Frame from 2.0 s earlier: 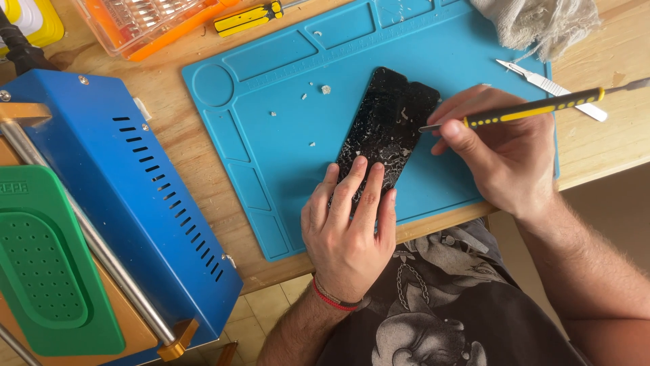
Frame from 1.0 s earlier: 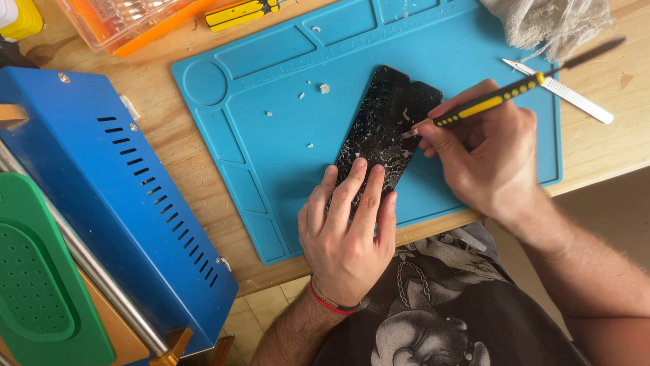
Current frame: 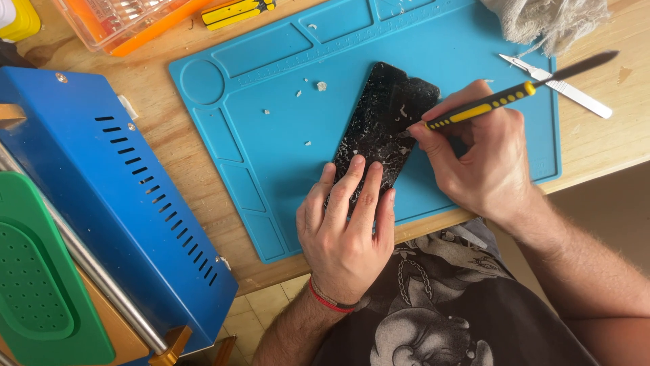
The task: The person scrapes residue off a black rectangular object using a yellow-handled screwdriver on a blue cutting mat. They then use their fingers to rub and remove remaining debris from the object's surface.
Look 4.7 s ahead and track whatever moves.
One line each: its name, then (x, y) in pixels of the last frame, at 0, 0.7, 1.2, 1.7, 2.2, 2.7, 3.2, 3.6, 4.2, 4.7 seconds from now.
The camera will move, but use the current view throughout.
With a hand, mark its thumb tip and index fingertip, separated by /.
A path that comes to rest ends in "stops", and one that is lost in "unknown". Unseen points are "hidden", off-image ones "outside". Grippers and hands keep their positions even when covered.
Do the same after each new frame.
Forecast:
yellow and black scraping tool: (481, 106) (491, 97) (491, 100) (477, 101) (524, 94) (449, 150) (417, 152) (464, 128) (459, 92) (459, 92)
right hand: (414, 126)/(430, 119) (420, 119)/(435, 113) (420, 119)/(437, 113) (413, 126)/(429, 120) (437, 122)/(445, 114) (390, 124)/(418, 117) (360, 74)/(422, 103) (444, 75)/(466, 77) (394, 217)/(383, 153) (396, 229)/(382, 150)

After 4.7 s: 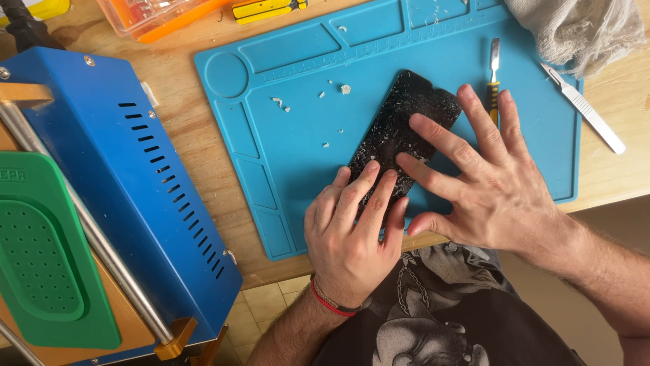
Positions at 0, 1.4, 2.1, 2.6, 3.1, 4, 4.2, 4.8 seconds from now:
right hand: (406, 238)/(398, 157) (414, 252)/(402, 159) (414, 257)/(406, 150) (413, 257)/(405, 152) (389, 180)/(424, 69) (390, 164)/(393, 93) (406, 155)/(395, 100) (394, 179)/(392, 102)

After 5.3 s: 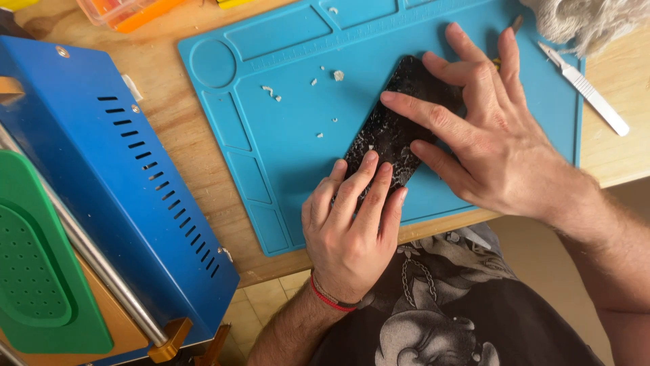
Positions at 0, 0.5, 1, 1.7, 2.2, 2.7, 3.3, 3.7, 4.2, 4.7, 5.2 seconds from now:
right hand: (415, 138)/(393, 95) (392, 157)/(410, 60) (404, 144)/(420, 49) (392, 157)/(421, 51) (402, 142)/(433, 41) (408, 152)/(417, 56) (422, 142)/(413, 63) (408, 139)/(408, 109) (408, 132)/(410, 95) (419, 146)/(419, 114) (441, 139)/(430, 123)

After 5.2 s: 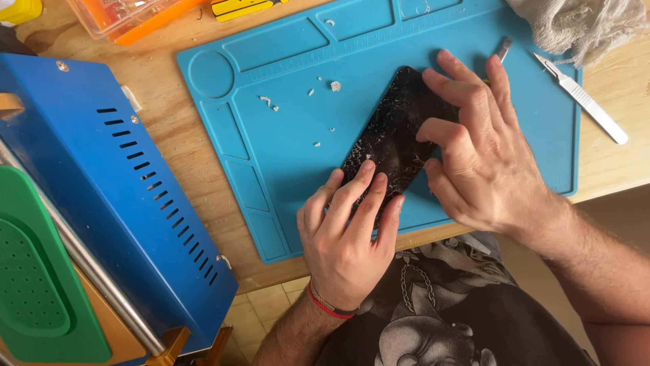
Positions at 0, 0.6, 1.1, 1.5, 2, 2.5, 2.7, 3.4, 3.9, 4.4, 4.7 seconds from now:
black phone screen panel: (394, 135) (393, 136) (395, 135) (397, 137) (395, 142) (393, 144) (394, 144) (388, 157) (386, 156) (401, 146) (398, 148)
left hand: (399, 194)/(384, 179) (399, 195)/(384, 179) (399, 193)/(384, 179) (399, 195)/(386, 177) (397, 196)/(384, 180) (395, 197)/(383, 180) (396, 198)/(383, 182) (398, 201)/(383, 186) (411, 218)/(382, 189) (396, 206)/(386, 194) (396, 207)/(388, 194)
right hand: (437, 150)/(426, 135) (433, 155)/(433, 137) (431, 156)/(430, 143) (421, 164)/(413, 147) (453, 138)/(411, 151) (433, 168)/(419, 161) (438, 151)/(443, 141) (318, 108)/(306, 115) (421, 157)/(380, 126) (491, 170)/(469, 174) (469, 146)/(472, 124)

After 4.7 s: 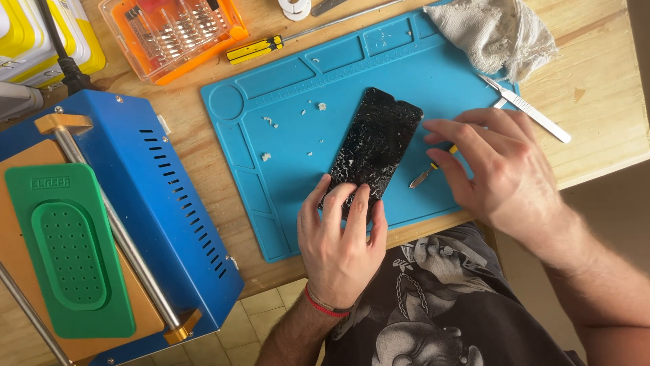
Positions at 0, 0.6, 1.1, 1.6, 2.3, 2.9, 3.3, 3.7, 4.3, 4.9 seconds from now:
black phone screen panel: (372, 150) (351, 161) (347, 156) stops
left hand: (375, 199)/(366, 188) (403, 221)/(359, 194) (392, 199)/(355, 146) (390, 196)/(354, 159) stops
right hand: (431, 147)/(428, 128) (380, 142)/(373, 126) (377, 146)/(372, 101) (367, 142)/(367, 105) (374, 142)/(367, 104) (366, 131)/(367, 104) (364, 133)/(365, 104) (379, 144)/(365, 112) (374, 147)/(357, 104) (375, 141)/(354, 95)

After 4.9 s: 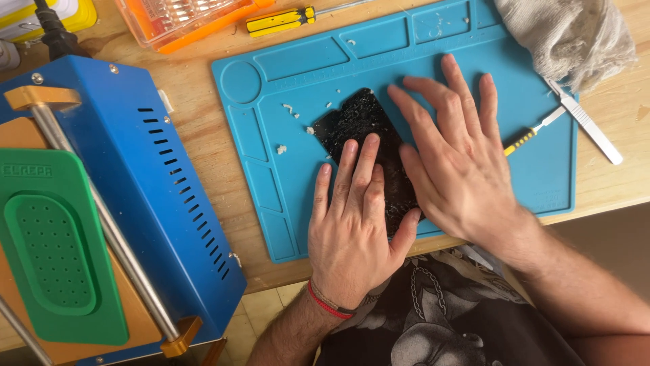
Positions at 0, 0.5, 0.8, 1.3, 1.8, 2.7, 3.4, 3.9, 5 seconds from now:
yellow and black scraping tool: (512, 147) (512, 147) (512, 147) (512, 147) (512, 147) (512, 147) (512, 147) (512, 147) (534, 128)
right hand: (410, 147)/(394, 91) (412, 158)/(399, 94) (419, 157)/(420, 83) (418, 161)/(403, 93) (405, 148)/(403, 90) (410, 166)/(384, 109) (416, 166)/(393, 112) (404, 171)/(381, 119) (507, 120)/(516, 117)

